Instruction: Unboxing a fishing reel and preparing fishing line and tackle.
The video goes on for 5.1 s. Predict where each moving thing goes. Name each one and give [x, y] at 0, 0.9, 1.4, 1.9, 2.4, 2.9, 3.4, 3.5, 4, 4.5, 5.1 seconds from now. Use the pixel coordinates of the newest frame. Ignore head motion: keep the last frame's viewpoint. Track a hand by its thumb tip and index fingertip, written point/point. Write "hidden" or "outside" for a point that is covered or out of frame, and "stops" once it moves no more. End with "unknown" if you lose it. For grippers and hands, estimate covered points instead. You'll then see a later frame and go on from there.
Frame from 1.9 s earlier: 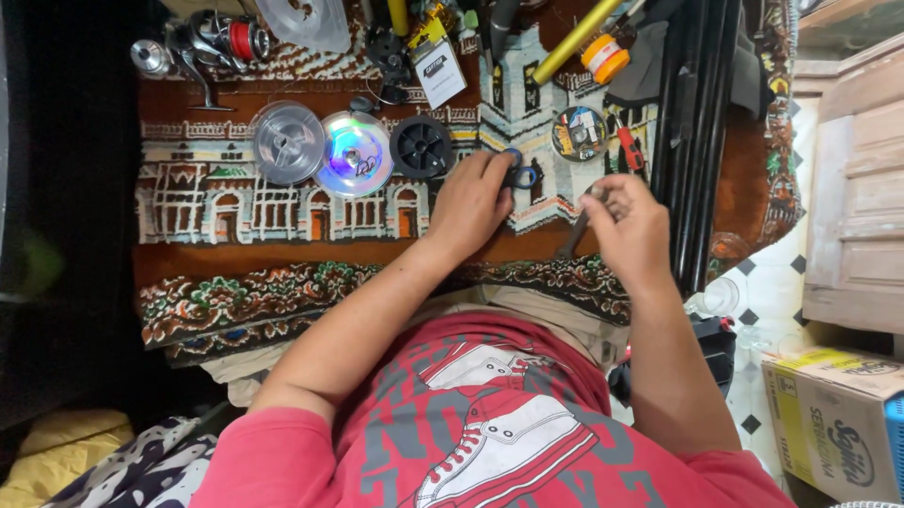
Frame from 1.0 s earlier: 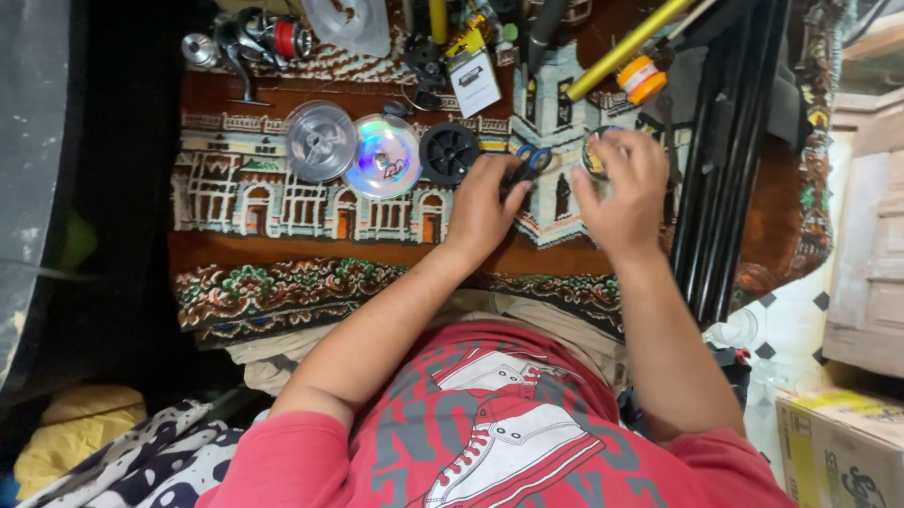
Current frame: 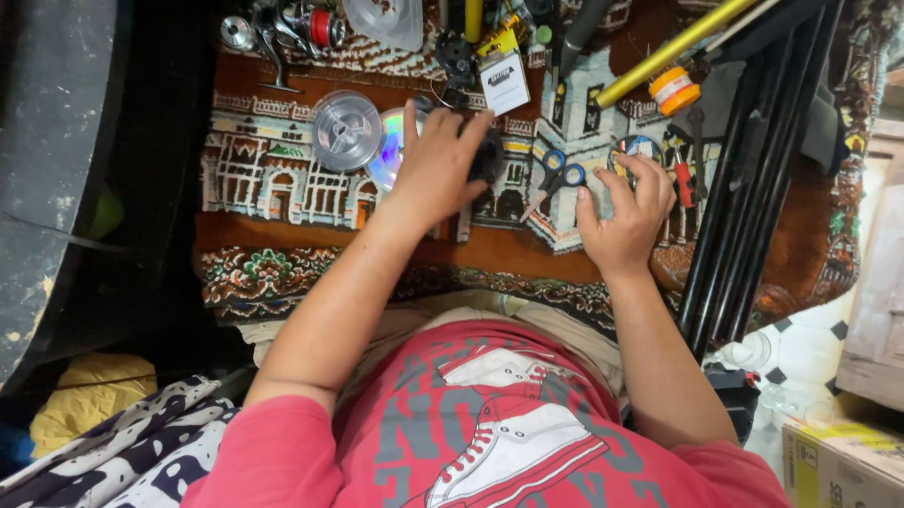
black spool of braided line: [484, 155] [548, 190] [528, 171] [526, 168] [516, 187] [557, 106] [566, 95] stops
thin fishing line strand: hidden hidden hidden hidden [594, 171] [599, 37] [544, 43] [541, 51] [532, 56] [541, 62] [522, 33]
left hand: [477, 187]/[487, 113] [541, 220]/[532, 150] [501, 177]/[530, 136] [524, 197]/[518, 124] [514, 222]/[528, 148] [555, 136]/[545, 63] [535, 69]/[499, 6] [549, 71]/outside [507, 67]/[511, 56] [530, 74]/[532, 61] [490, 47]/[495, 32]
right hand: [582, 184]/[594, 174] [566, 214]/[586, 170] [586, 191]/[587, 125] [541, 201]/[542, 196] [667, 170]/[655, 181] [610, 4]/[614, 23] outside/[553, 39] outside/[551, 47] [568, 23]/[556, 49] [561, 23]/[548, 54] [544, 38]/[567, 55]

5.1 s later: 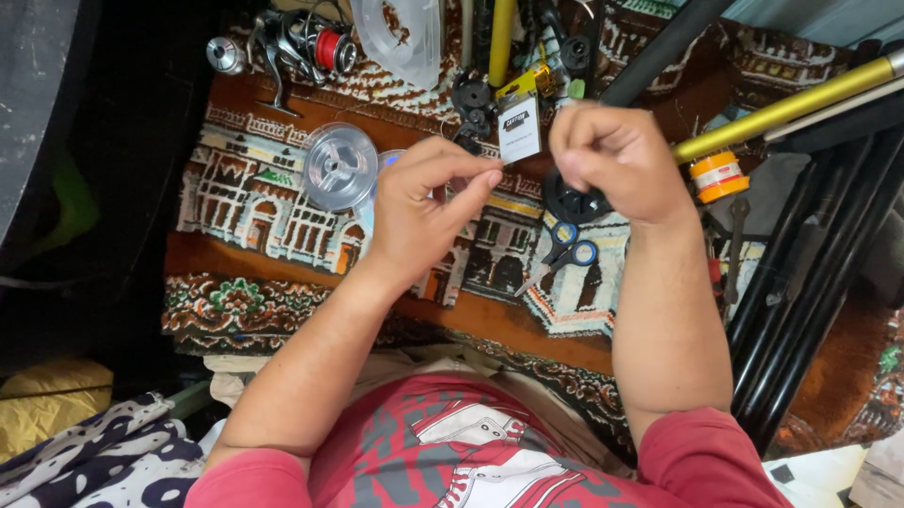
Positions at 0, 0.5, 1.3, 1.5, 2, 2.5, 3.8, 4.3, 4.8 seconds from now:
clear spool with holographic label: [381, 190] [395, 194] [416, 199] [419, 201] [464, 219] [476, 228] [479, 235] stops
small fishing hook: hidden hidden hidden hidden hidden hidden [482, 240] [545, 116] [568, 69]
thin fishing line strand: [534, 159] [518, 170] [532, 152] [533, 151] [532, 158] [529, 161] [528, 165] [566, 130] [604, 92]
left hand: [494, 174]/[501, 161] [502, 171]/[509, 160] [409, 255]/[403, 145] [425, 261]/[415, 146] [499, 263]/[438, 159] [475, 245]/[466, 215] [473, 253]/[475, 241] [536, 132]/[529, 115] [572, 80]/[556, 69]
right hand: [558, 165]/[581, 182] [532, 179]/[531, 178] [548, 151]/[540, 148] [552, 150]/[542, 148] [552, 157]/[541, 149] [546, 162]/[537, 156] [542, 165]/[535, 160] [584, 137]/[583, 129] [617, 99]/[615, 94]

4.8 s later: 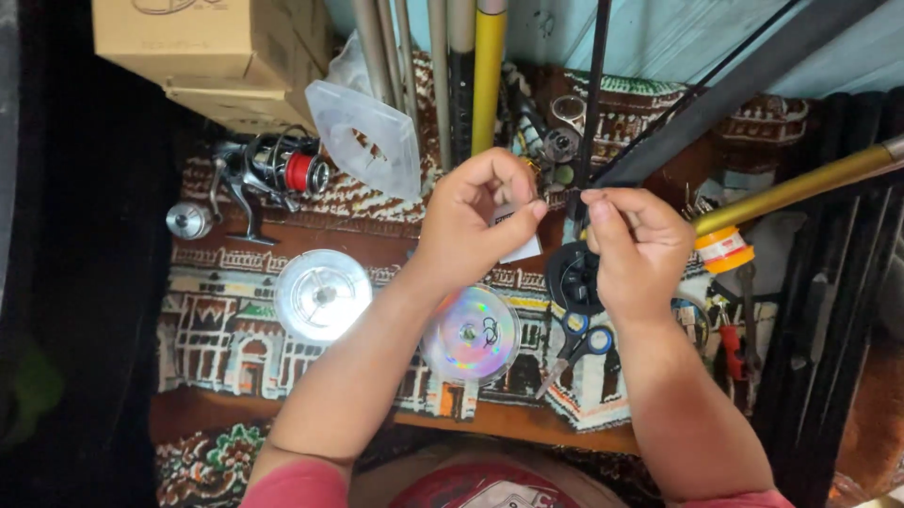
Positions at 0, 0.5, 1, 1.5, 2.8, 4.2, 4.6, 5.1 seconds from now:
small fishing hook: [542, 200] [556, 192] [554, 191] [554, 192] [555, 200] [525, 191] [521, 188] [547, 206]
thin fishing line strand: [581, 196] [566, 193] [565, 190] [564, 193] [564, 200] [572, 200] [573, 202] [567, 210]
left hand: [548, 210]/[530, 203] [555, 204]/[555, 182] [545, 199]/[550, 185] [548, 199]/[552, 186] [558, 208]/[554, 199] [514, 193]/[517, 192] [508, 191]/[512, 188] [529, 210]/[540, 210]
right hand: [595, 203]/[592, 197] [577, 204]/[575, 202] [572, 202]/[575, 211] [572, 200]/[572, 212] [569, 200]/[570, 197] [601, 195]/[598, 197] [602, 197]/[602, 202] [586, 209]/[590, 218]

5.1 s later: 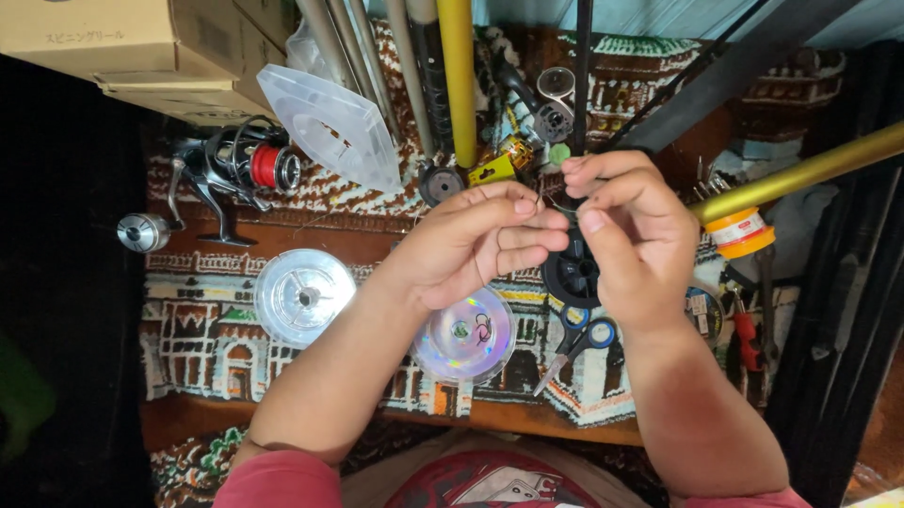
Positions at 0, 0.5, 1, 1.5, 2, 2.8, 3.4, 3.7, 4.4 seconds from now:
thin fishing line strand: [561, 205] [555, 209] [555, 210] [554, 210] [553, 206] [546, 206] [544, 208] [548, 198] [537, 201]
left hand: [517, 204]/[530, 204] [525, 206]/[538, 204] [523, 206]/[539, 205] [528, 210]/[541, 209] [538, 216]/[544, 209] [541, 216]/[541, 213] [538, 219]/[539, 214] [524, 205]/[530, 201] [519, 200]/[529, 198]
right hand: [583, 205]/[588, 214] [572, 216]/[582, 220] [571, 215]/[580, 218] [566, 211]/[575, 215] [556, 203]/[566, 199] [548, 201]/[567, 163] [544, 206]/[551, 198] [557, 210]/[563, 203] [526, 233]/[533, 219]

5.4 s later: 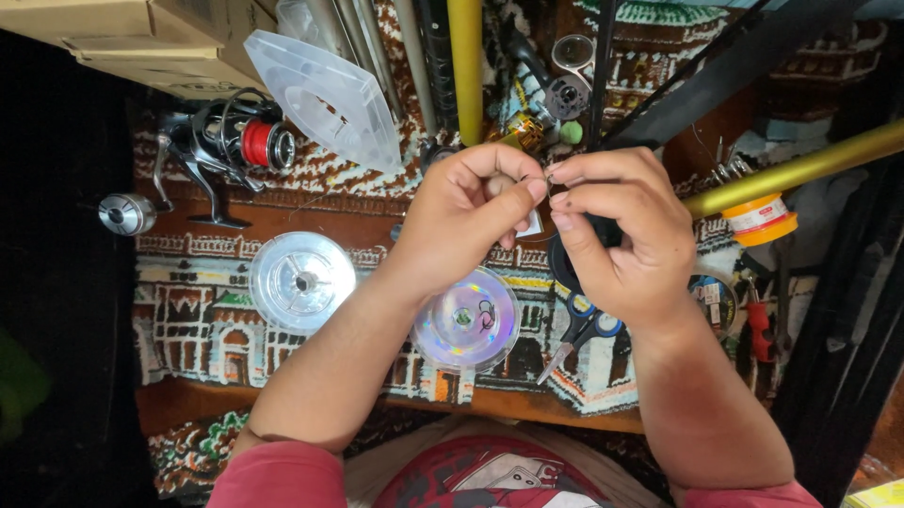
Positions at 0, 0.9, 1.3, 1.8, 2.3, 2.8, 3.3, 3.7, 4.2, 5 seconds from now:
small fishing hook: [545, 178] [537, 174] [534, 168] [526, 160] [514, 160] [512, 168] [508, 150] [505, 152] [513, 170] [559, 234]
thin fishing line strand: [549, 190] [547, 199] [545, 200] [540, 192] [539, 175] [555, 183] [550, 185] [544, 188] [552, 192] [586, 220]
left hand: [535, 193]/[540, 191] [533, 185]/[533, 182] [528, 179]/[529, 176] [523, 172]/[526, 167] [518, 170]/[521, 165] [516, 180]/[517, 180] [500, 158]/[510, 158] [503, 164]/[499, 153] [511, 175]/[502, 172] [551, 241]/[573, 211]
right hand: [549, 208]/[565, 205] [549, 223]/[560, 218] [553, 235]/[557, 228] [550, 245]/[554, 238] [563, 225]/[568, 220] [596, 205]/[600, 193] [587, 208]/[592, 199] [579, 208]/[585, 196] [598, 193]/[608, 181] [628, 186]/[639, 171]

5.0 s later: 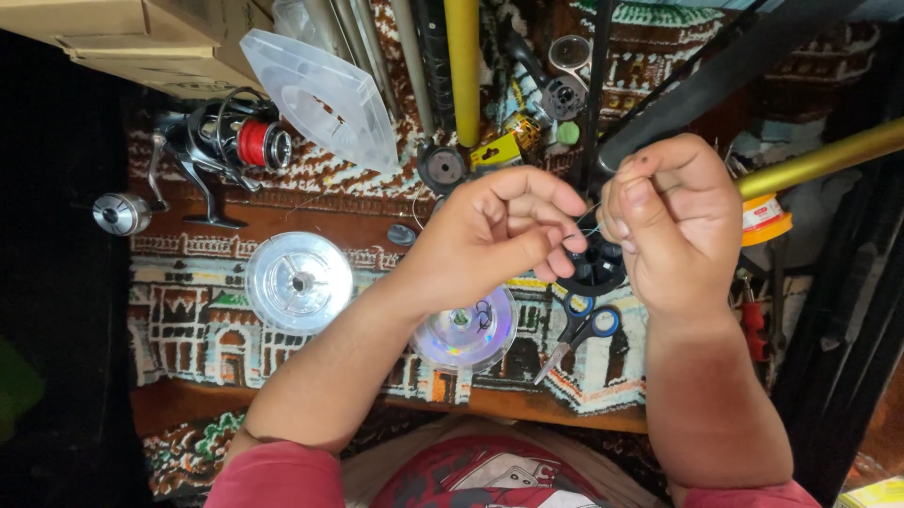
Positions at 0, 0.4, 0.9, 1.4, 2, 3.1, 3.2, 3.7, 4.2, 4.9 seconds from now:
small fishing hook: [559, 234] [578, 232] [578, 228] [578, 223] [576, 221] [552, 239] [551, 239] [552, 245] [546, 236] [546, 228]
thin fishing line strand: [586, 220] [590, 227] [588, 221] [594, 221] [585, 221] [580, 239] [579, 239] [582, 246] [585, 242] [594, 231]
left hand: [551, 241]/[574, 211] [562, 245]/[583, 224] [563, 237]/[569, 234] [563, 234]/[571, 229] [559, 233]/[568, 227] [566, 253]/[569, 248] [567, 255]/[570, 246] [570, 259]/[569, 250] [566, 246]/[565, 243] [563, 240]/[566, 237]
right hand: [629, 186]/[640, 171] [623, 202]/[630, 193] [616, 209]/[629, 203] [630, 202]/[636, 192] [618, 215]/[626, 200] [627, 272]/[617, 256] [628, 277]/[620, 264] [649, 295]/[640, 291] [635, 270]/[629, 266] [629, 214]/[627, 208]

